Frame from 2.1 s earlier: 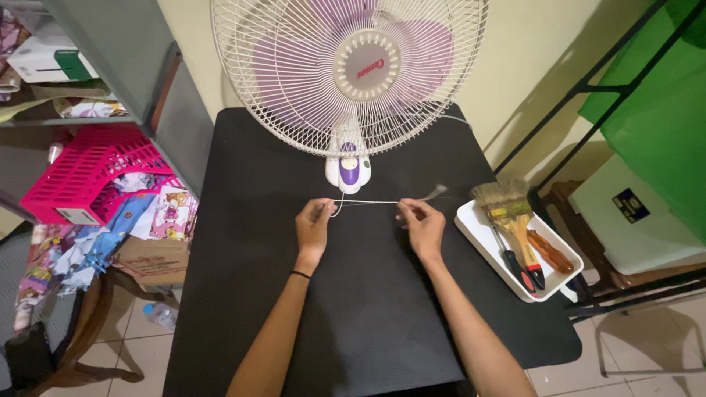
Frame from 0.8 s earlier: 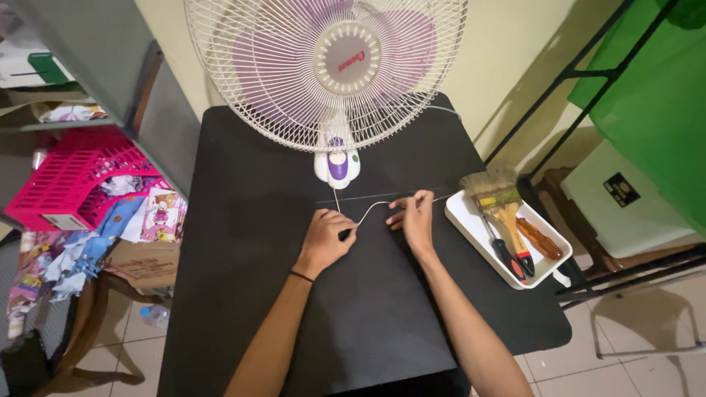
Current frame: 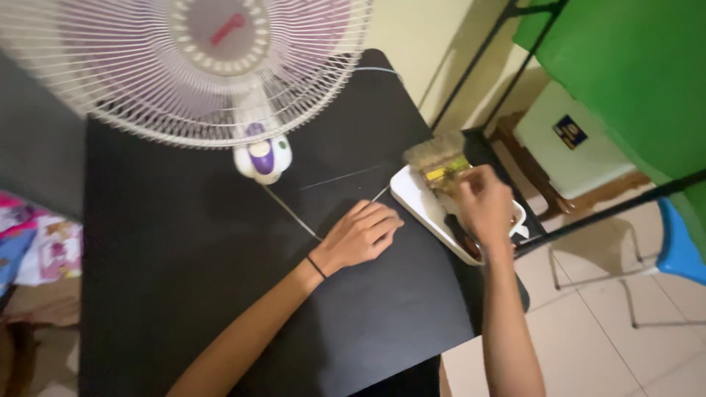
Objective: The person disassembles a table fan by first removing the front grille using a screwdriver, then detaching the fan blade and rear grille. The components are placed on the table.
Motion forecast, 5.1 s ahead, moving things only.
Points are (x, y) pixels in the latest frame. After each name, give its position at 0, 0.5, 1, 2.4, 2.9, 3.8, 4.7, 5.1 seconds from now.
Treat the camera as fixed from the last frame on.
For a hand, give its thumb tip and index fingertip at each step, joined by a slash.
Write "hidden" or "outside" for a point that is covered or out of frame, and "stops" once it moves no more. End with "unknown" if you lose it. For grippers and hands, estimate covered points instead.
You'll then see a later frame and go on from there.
white table fan with purple blades: (215, 61) (215, 61) (215, 61) (215, 61) (215, 61) (230, 33) (218, 20) (182, 14)
black and red screwdriver: (455, 226) (446, 213) (443, 207) (424, 200) (412, 69) (401, 56) (420, 24) (371, 44)
left hand: (392, 233)/(398, 224) (420, 224)/(418, 212) (418, 226)/(414, 210) (416, 181)/(423, 177) (339, 121)/(316, 88) (217, 117)/(90, 47) (313, 129)/(225, 50) (307, 128)/(176, 32)
right hand: (465, 182)/(466, 175) (442, 216)/(442, 201) (438, 216)/(441, 201) (418, 209)/(418, 196) (397, 101)/(406, 121) (414, 39)/(398, 54) (407, 43)/(414, 69) (371, 78)/(357, 90)

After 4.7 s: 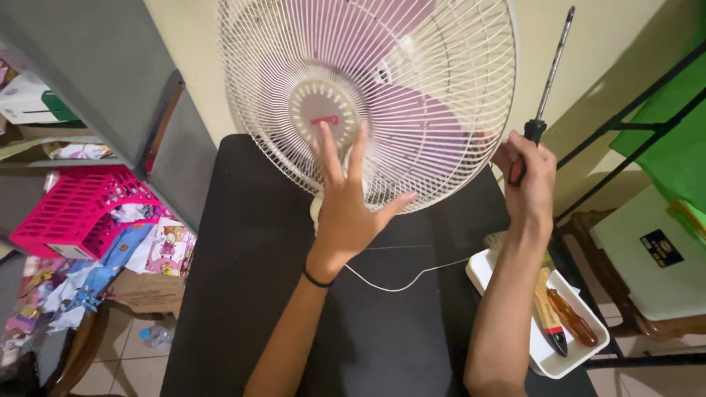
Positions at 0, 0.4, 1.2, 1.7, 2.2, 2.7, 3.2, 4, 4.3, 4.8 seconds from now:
white table fan with purple blades: (364, 105) (349, 109) (333, 106) (326, 109) (324, 111) (326, 118) (332, 119) (330, 115) (351, 123) (370, 123)
black and red screwdriver: (537, 124) (491, 141) (469, 140) (453, 137) (444, 141) (418, 170) (481, 146) (455, 147) (434, 172) (444, 188)
left hand: (413, 200)/(360, 125) (416, 206)/(336, 117) (396, 211)/(333, 132) (369, 230)/(323, 169) (377, 231)/(276, 132) (355, 248)/(270, 152) (272, 230)/(231, 136) (258, 288)/(274, 272) (290, 291)/(302, 281) (394, 217)/(328, 148)
right hand: (517, 133)/(519, 158) (479, 166)/(461, 171) (446, 165)/(428, 159) (413, 171)/(429, 182) (379, 200)/(411, 186) (355, 216)/(379, 190) (434, 172)/(447, 148) (410, 182)/(431, 166) (388, 210)/(413, 197) (412, 218)/(411, 191)

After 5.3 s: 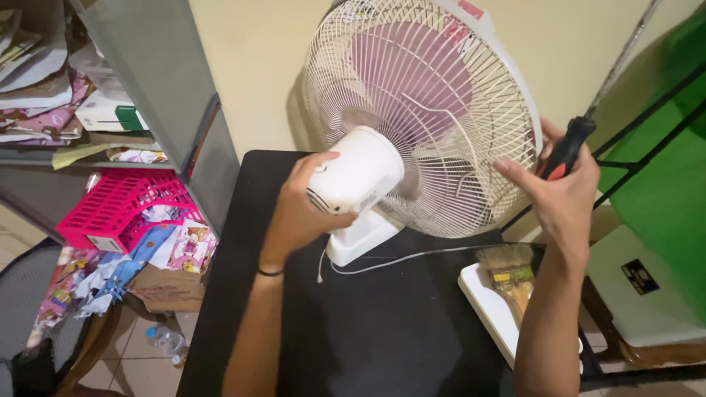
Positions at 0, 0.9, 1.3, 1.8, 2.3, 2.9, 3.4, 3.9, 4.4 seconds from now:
white table fan with purple blades: (403, 141) (353, 156) (346, 152) (344, 149) (346, 148) (352, 142) (360, 150) (357, 143) (361, 141)
black and red screwdriver: (588, 116) (505, 159) (539, 144) (533, 197) (532, 182) outside outside outside outside
left hand: (354, 215)/(337, 155) (266, 225)/(267, 156) (335, 178)/(306, 121) (326, 179)/(297, 130) (326, 180)/(298, 134) (280, 74)/(271, 54) outside outside outside
right hand: (496, 163)/(536, 123) (435, 166)/(461, 172) (445, 164)/(471, 178) (447, 205)/(477, 224) (457, 200)/(480, 214) (496, 6)/outside outside outside outside

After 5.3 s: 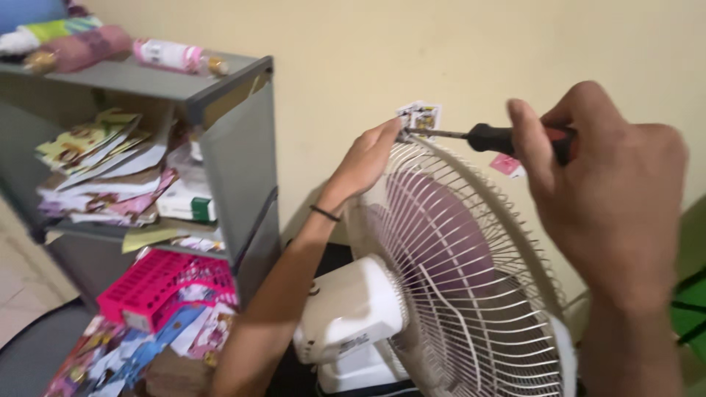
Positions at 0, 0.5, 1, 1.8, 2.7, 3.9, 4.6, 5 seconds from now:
black and red screwdriver: (499, 139) (497, 134) (510, 138) (497, 137) (475, 149) (495, 140) (485, 146) (486, 156)
left hand: (395, 122)/(402, 125) (395, 118)/(405, 124) (392, 117)/(402, 122) (393, 119)/(404, 123) (394, 119)/(404, 125) (391, 119)/(404, 126) (382, 114)/(395, 125) (388, 122)/(395, 131)
right hand: (511, 116)/(552, 128) (507, 144)/(559, 93) (547, 125)/(606, 95) (532, 127)/(595, 82) (531, 158)/(531, 117) (530, 148)/(572, 111) (520, 159)/(550, 127) (516, 150)/(581, 111)

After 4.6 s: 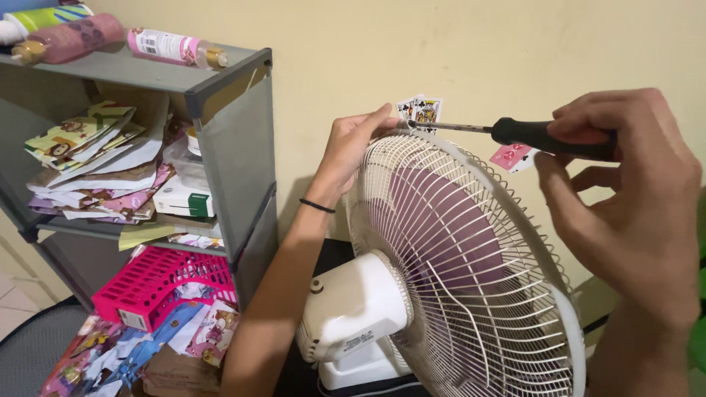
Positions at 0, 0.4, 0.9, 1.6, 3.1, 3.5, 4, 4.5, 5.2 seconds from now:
white table fan with purple blades: (437, 273) (435, 272) (427, 279) (476, 322) (476, 322) (476, 322) (474, 324) (481, 339) (481, 361)
black and red screwdriver: (521, 132) (515, 144) (557, 160) outside outside stops
left hand: (387, 108)/(399, 120) (393, 117)/(400, 126) (393, 125)/(404, 124) outside outside (501, 343)/(510, 323) (542, 322)/(528, 276) (493, 347)/(463, 287) (463, 358)/(440, 301)
right hand: (535, 150)/(567, 118) (529, 142)/(596, 102) (567, 139)/(609, 118) outside (592, 394)/(597, 388) (577, 284)/(570, 254) (552, 277)/(545, 261) (525, 312)/(528, 291) (525, 316)/(539, 283)

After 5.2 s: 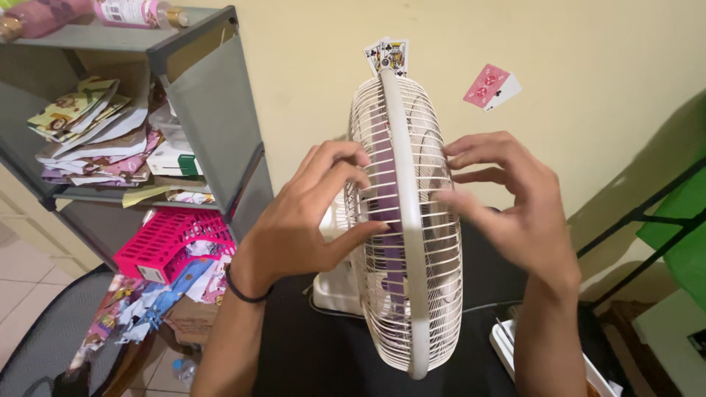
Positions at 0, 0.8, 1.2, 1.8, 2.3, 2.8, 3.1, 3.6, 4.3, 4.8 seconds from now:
white table fan with purple blades: (395, 226) (393, 229) (392, 228) (382, 225) (383, 228) (378, 226) (372, 225) (364, 226) (359, 232) (354, 232)
left hand: (387, 232)/(366, 188) (430, 166)/(416, 164) (415, 161)/(401, 168) (402, 169)/(384, 174) (393, 181)/(374, 181) (386, 172)/(373, 97) (380, 171)/(371, 106) (372, 173)/(368, 129) (387, 308)/(326, 190) (382, 306)/(344, 209)
right hand: (440, 194)/(451, 165) (438, 167)/(437, 153) (441, 164)/(441, 155) (420, 133)/(421, 111) (416, 116)/(430, 121) (412, 122)/(396, 107) (410, 125)/(394, 111) (386, 232)/(386, 161) (387, 260)/(383, 162) (388, 270)/(391, 224)

